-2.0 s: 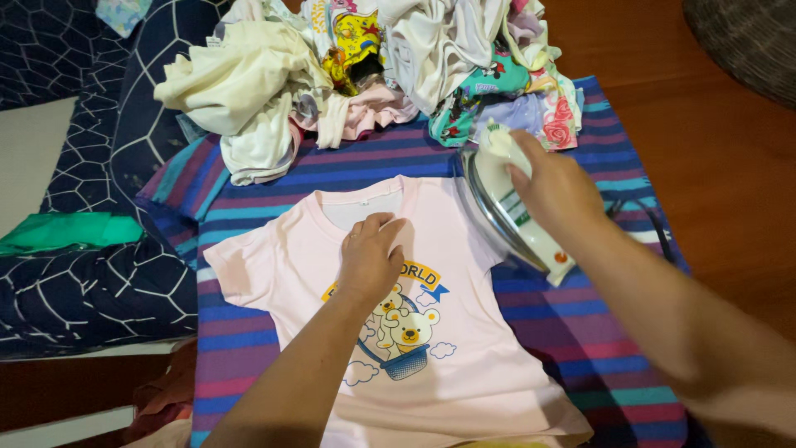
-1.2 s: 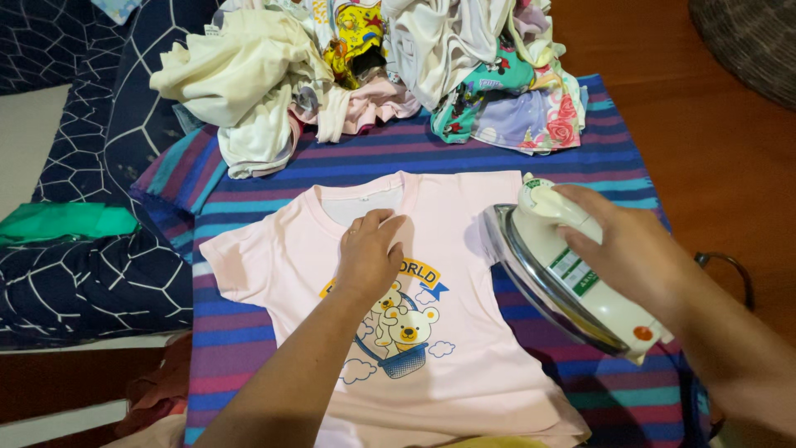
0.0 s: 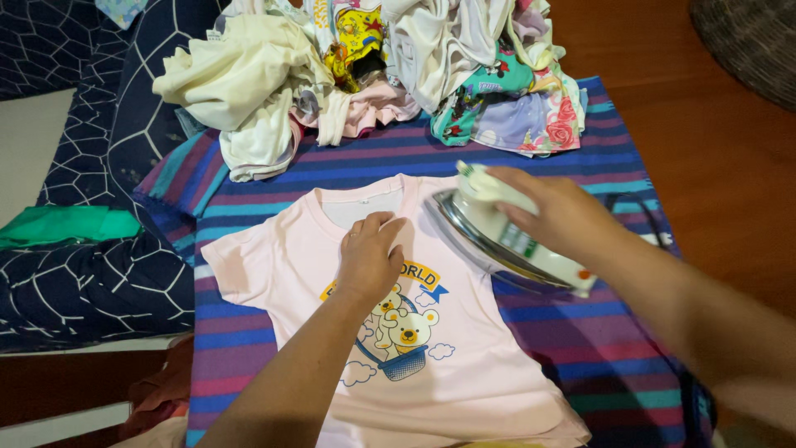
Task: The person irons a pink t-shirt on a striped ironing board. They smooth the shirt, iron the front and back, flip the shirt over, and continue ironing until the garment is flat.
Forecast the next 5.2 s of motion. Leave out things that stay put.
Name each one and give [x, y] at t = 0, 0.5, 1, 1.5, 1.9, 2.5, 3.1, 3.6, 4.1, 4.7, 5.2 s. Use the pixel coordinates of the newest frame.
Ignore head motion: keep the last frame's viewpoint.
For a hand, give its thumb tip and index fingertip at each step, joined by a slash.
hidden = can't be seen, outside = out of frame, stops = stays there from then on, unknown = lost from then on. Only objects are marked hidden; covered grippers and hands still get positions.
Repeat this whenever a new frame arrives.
white clothes iron: [510, 234] [513, 218] [591, 201] [607, 121] [642, 151] [635, 196] stops
pink t-shirt with bear print: [404, 319] [404, 319] [404, 319] [404, 319] [404, 319] [390, 317] [382, 320] [413, 286] [412, 303] [435, 311] [382, 242]
left hand: [399, 251]/[402, 220] [398, 250]/[402, 220] [396, 251]/[401, 220] [396, 251]/[400, 220] [394, 251]/[398, 220] [268, 228]/[246, 202] [275, 221]/[266, 212] [286, 184]/[276, 167] [365, 202]/[374, 197] [431, 224]/[441, 201] [264, 186]/[262, 162]
right hand: [499, 212]/[488, 170] [502, 186]/[501, 144] [597, 159]/[615, 124] [640, 123]/[666, 101] [653, 183]/[689, 171] [607, 251]/[633, 252] [447, 195]/[449, 172] [509, 130]/[514, 126] [382, 163]/[376, 179] [408, 126]/[384, 134] [487, 157]/[486, 130]

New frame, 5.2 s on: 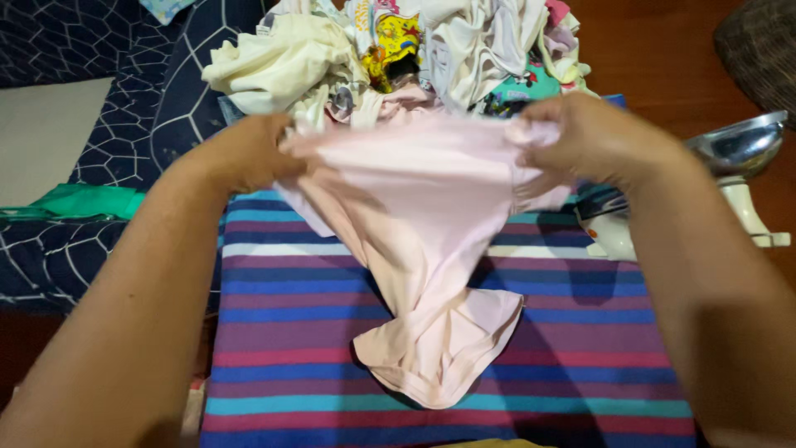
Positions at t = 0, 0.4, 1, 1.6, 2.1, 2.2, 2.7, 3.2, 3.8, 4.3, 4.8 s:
white clothes iron: [721, 180] [721, 180] [721, 180] [721, 180] [721, 180] [721, 180] [721, 180] [721, 180] [721, 180] [686, 193] [588, 258]
pink t-shirt with bear print: [423, 230] [406, 211] [360, 156] [360, 216] [361, 216] [360, 218] [362, 221] stops
left hand: [308, 172]/[306, 150] [292, 120]/[306, 114] [277, 213]/[282, 185] [256, 294]/[270, 274] [411, 287]/[403, 265] [414, 288]/[410, 273] [407, 299]/[412, 294] [405, 309]/[409, 304] stops
right hand: [525, 158]/[524, 133] [503, 123]/[492, 100] [541, 139]/[536, 131] [530, 256]/[523, 251] [495, 240]/[507, 244] [496, 235]/[507, 238] [510, 259]/[514, 242] [450, 291]/[443, 254] [520, 312]/[515, 279] [659, 231]/[676, 225] [583, 218]/[586, 229]

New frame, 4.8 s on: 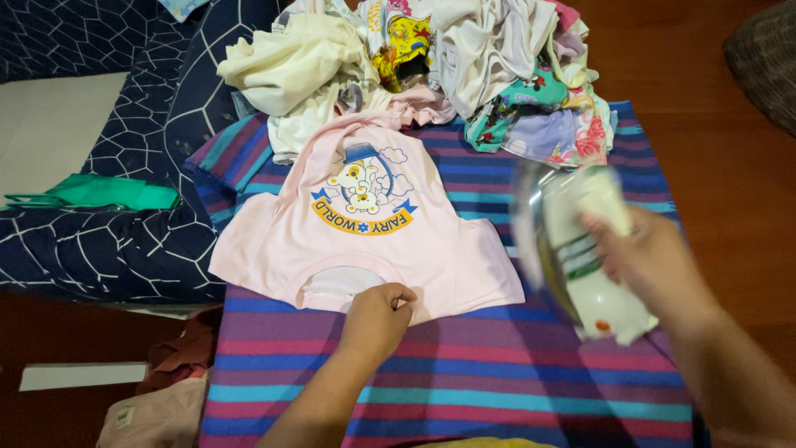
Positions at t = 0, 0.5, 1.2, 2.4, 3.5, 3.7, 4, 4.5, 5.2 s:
white clothes iron: [587, 255] [519, 275] [525, 310] [516, 311] [396, 247] [417, 265] [496, 326] [530, 291] [509, 305]
pink t-shirt with bear print: [363, 221] [362, 222] [362, 220] [363, 222] [327, 227] [335, 228] [360, 227] stops
left hand: [406, 304]/[410, 297] [407, 304]/[411, 297] [399, 301]/[404, 295] [329, 306]/[322, 290] [262, 300]/[245, 280] [260, 300]/[242, 280] [294, 295]/[279, 265] [422, 330]/[426, 300] [419, 331]/[424, 304]
right hand: [584, 221]/[587, 231] [503, 237]/[523, 236] [513, 312]/[517, 272] [507, 323]/[505, 276] [362, 229]/[389, 210] [387, 253]/[412, 236] [469, 331]/[478, 288] [517, 252]/[528, 223] [505, 267]/[522, 224]

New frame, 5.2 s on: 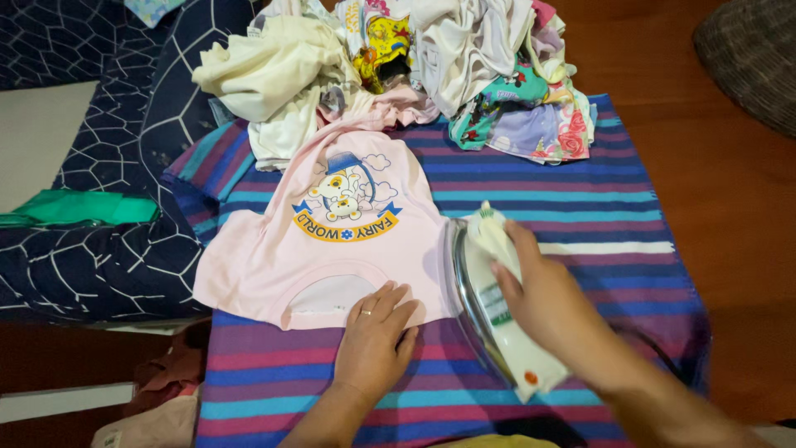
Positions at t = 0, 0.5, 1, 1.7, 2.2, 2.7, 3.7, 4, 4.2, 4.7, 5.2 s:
white clothes iron: [500, 301] [489, 245] [498, 319] [473, 315] [418, 269] [476, 349] [517, 325] [506, 280] [500, 240] [502, 323] [394, 255]
left hand: [412, 332]/[416, 304] [412, 332]/[416, 305] [403, 334]/[407, 319] [401, 335]/[402, 323] [391, 332]/[392, 328] [348, 304]/[356, 288] [413, 334]/[416, 309] [414, 332]/[415, 309] [413, 332]/[415, 309] [407, 333]/[408, 323] [400, 344]/[402, 338]
right hand: [494, 263]/[508, 220] [483, 207]/[499, 168] [485, 311]/[477, 254] [461, 303]/[453, 249] [403, 242]/[398, 196] [468, 341]/[445, 283] [509, 295]/[517, 243] [499, 249]/[511, 204] [487, 208]/[503, 169] [485, 311]/[477, 256] [375, 234]/[365, 191]

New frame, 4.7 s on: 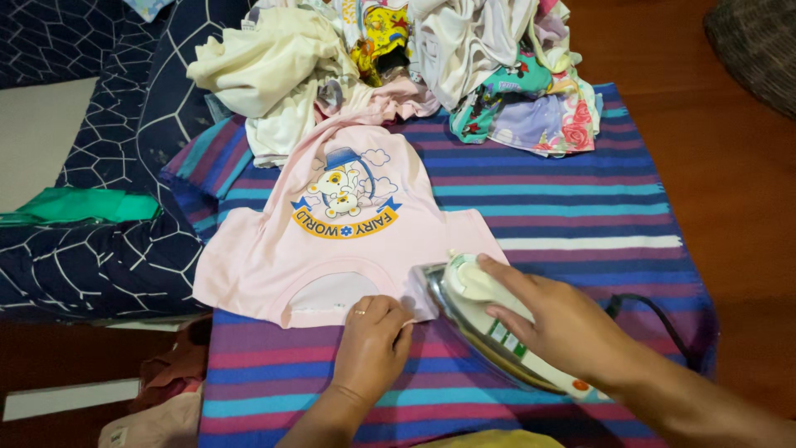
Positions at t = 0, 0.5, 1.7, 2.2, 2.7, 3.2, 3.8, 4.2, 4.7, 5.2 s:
white clothes iron: [504, 324] [380, 261] [538, 240] [621, 102] [644, 125] [670, 177] [719, 165] stops
pink t-shirt with bear print: [346, 227] [346, 227] [346, 227] [346, 227] [346, 227] [346, 227] [348, 222] [403, 217] [420, 249] [393, 278]
left hand: [410, 327]/[411, 318] [402, 338]/[405, 332] [419, 323]/[419, 301] [419, 324]/[418, 303] [417, 322]/[416, 302] [405, 319]/[415, 300] [433, 264]/[431, 260] [402, 301]/[393, 257] [301, 283]/[323, 274] [245, 216]/[316, 215]
right hand: [489, 306]/[481, 251] [377, 228]/[367, 184] [521, 206]/[534, 163] [633, 97]/[679, 51] [648, 159]/[677, 146] [625, 234]/[647, 222] [495, 250]/[482, 229] [560, 171]/[562, 147] [563, 176]/[544, 168] [519, 187]/[485, 189]

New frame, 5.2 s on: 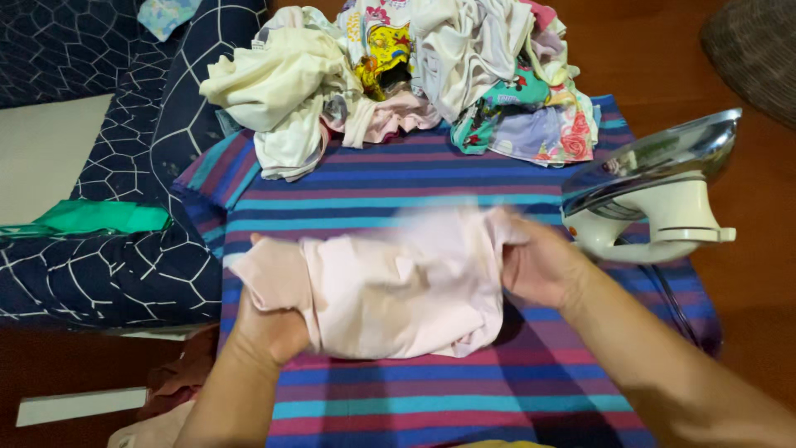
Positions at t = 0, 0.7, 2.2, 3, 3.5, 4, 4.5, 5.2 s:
pink t-shirt with bear print: [392, 289] [415, 219] [421, 291] [420, 307] [422, 308] [420, 306] [408, 327] [419, 330]
left hand: [250, 230]/[318, 228] [261, 222]/[285, 195] [347, 349]/[362, 347] [317, 382]/[303, 370] [407, 315]/[402, 274] [341, 303]/[330, 278] [318, 334]/[315, 332] [451, 272]/[453, 237]
right hand: [513, 201]/[481, 203] [600, 154]/[549, 152] [522, 323]/[518, 322] [531, 353]/[540, 333] [455, 302]/[451, 264] [506, 291]/[502, 263] [519, 274]/[526, 262] [540, 226]/[553, 223]

